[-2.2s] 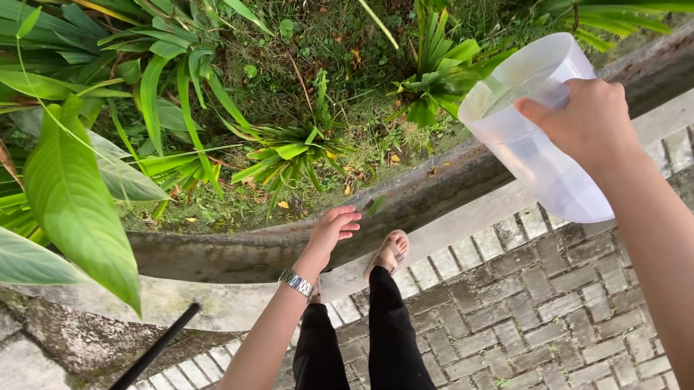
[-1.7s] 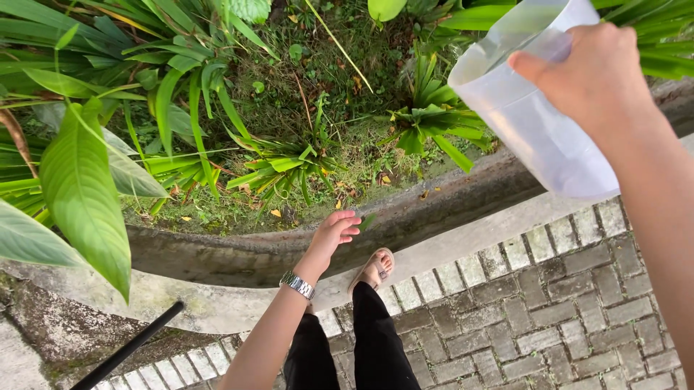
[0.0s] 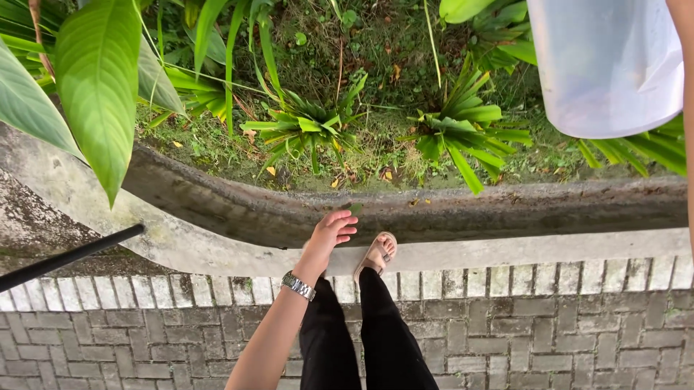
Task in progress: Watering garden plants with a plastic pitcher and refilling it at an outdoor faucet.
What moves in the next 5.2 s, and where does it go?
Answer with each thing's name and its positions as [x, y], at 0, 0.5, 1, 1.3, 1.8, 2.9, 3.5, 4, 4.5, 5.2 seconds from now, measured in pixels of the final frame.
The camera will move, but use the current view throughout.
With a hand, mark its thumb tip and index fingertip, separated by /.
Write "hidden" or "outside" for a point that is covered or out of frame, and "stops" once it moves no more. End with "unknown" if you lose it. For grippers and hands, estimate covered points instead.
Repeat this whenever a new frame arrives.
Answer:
translucent plastic pitcher: hidden [687, 152] [690, 260] outside outside hidden hidden outside outside outside
left hand: [343, 218]/[349, 214] [341, 223]/[347, 219] [406, 211]/[409, 209] [467, 219]/[464, 216] [491, 196]/[488, 194] [575, 187]/[567, 186] [591, 189]/[580, 186] [611, 186]/[598, 184] [612, 196]/[600, 195] [649, 187]/[635, 186]

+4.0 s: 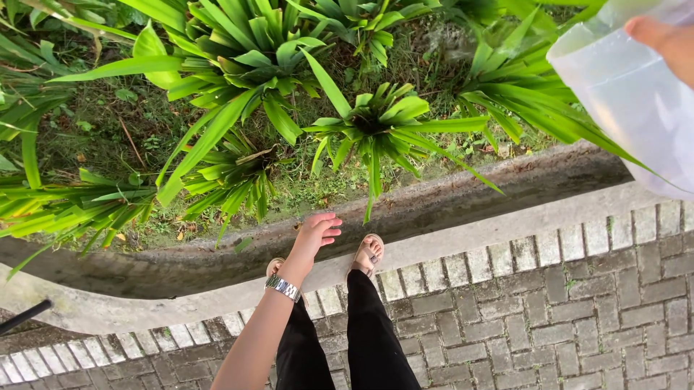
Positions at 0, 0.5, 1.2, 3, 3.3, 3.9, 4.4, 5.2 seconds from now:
translucent plastic pitcher: [634, 97] [638, 182] [682, 230] outside outside outside outside outside
left hand: [328, 220]/[334, 215] [335, 228]/[341, 224] [357, 216]/[359, 213] [498, 174]/[493, 173] [504, 215]/[501, 209] unknown
right hand: [626, 53]/[628, 63] [639, 129]/[645, 120] outside outside outside outside outside outside

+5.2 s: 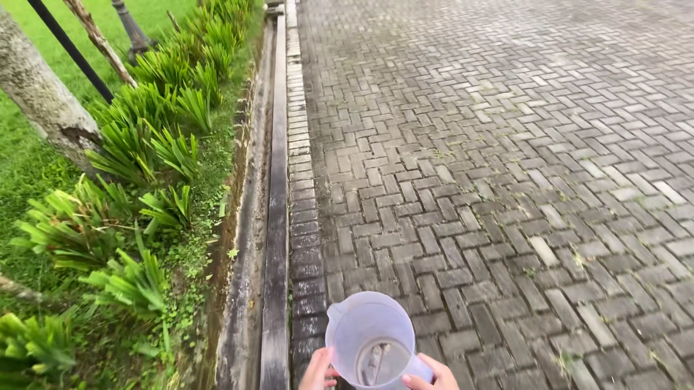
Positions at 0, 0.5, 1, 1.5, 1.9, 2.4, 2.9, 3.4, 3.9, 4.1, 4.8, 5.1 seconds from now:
translucent plastic pitcher: [372, 341] [329, 183] [313, 98] [302, 48] [296, 22] outside outside outside outside outside outside outside
left hand: [328, 345]/[333, 345] [301, 189]/[305, 196] [294, 102]/[297, 108] [287, 53]/[289, 59] [283, 25]/[285, 31] [290, 1]/[289, 6] outside outside outside outside outside outside
right hand: [406, 377]/[404, 360] [349, 187]/[350, 189] [328, 99]/[329, 102] [312, 45]/[313, 49] [305, 21]/[305, 24] outside outside outside outside outside outside outside

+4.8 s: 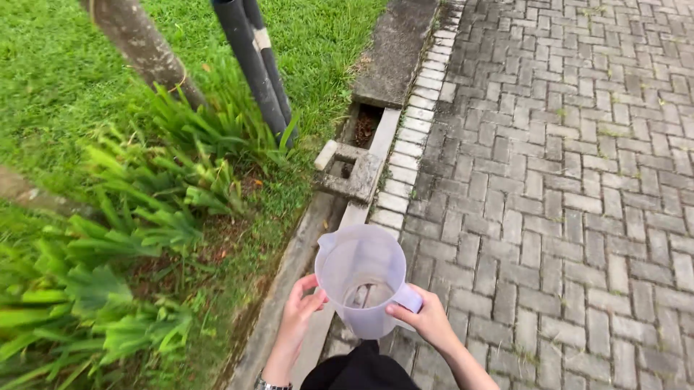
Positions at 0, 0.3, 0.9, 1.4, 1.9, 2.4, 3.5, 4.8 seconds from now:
translucent plastic pitcher: [362, 278] [369, 176] [358, 69] [328, 43] [318, 27] [311, 29] [314, 33] [315, 25]
left hand: [322, 292]/[320, 277] [335, 188]/[331, 181] [350, 84]/[332, 88] outside outside outside outside outside
right hand: [389, 310]/[390, 298] [395, 198]/[396, 194] [383, 71]/[380, 74] [345, 36]/[344, 40] [329, 15]/[328, 21] [322, 21]/[322, 24] [323, 24]/[321, 29] [325, 17]/[323, 21]

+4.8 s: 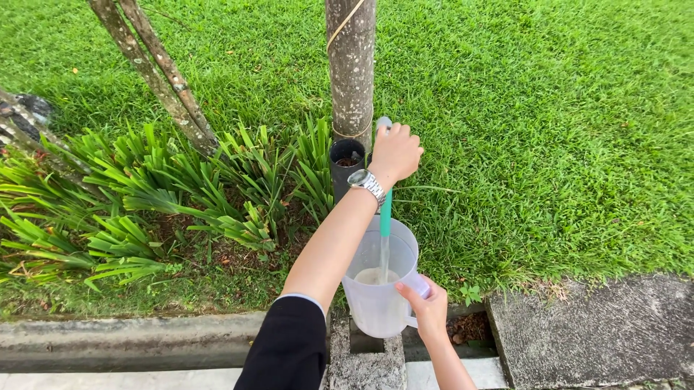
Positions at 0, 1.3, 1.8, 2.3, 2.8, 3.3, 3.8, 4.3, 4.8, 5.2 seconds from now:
translucent plastic pitcher: [382, 277] [379, 268] [379, 270] [380, 268] [382, 264] [386, 265] stops

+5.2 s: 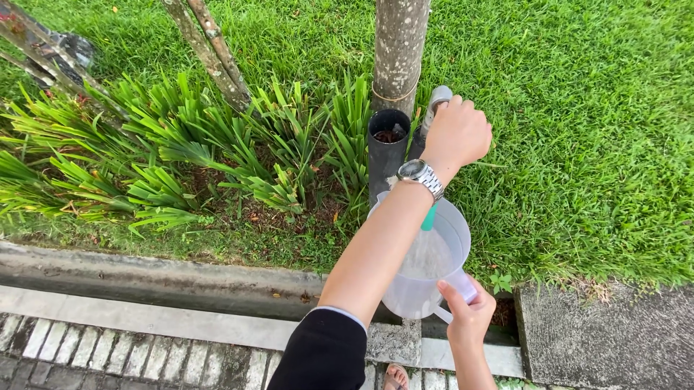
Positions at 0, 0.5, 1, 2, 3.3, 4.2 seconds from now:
left hand: [491, 127]/[473, 130] [494, 128]/[473, 131] [499, 132]/[475, 132] [476, 163]/[469, 150] [470, 157]/[469, 152] [451, 145]/[439, 176]
right hand: [443, 284]/[447, 275] [443, 281]/[447, 273] [449, 283]/[453, 276] [447, 287]/[451, 278] [439, 294]/[443, 285] [436, 303]/[440, 291]

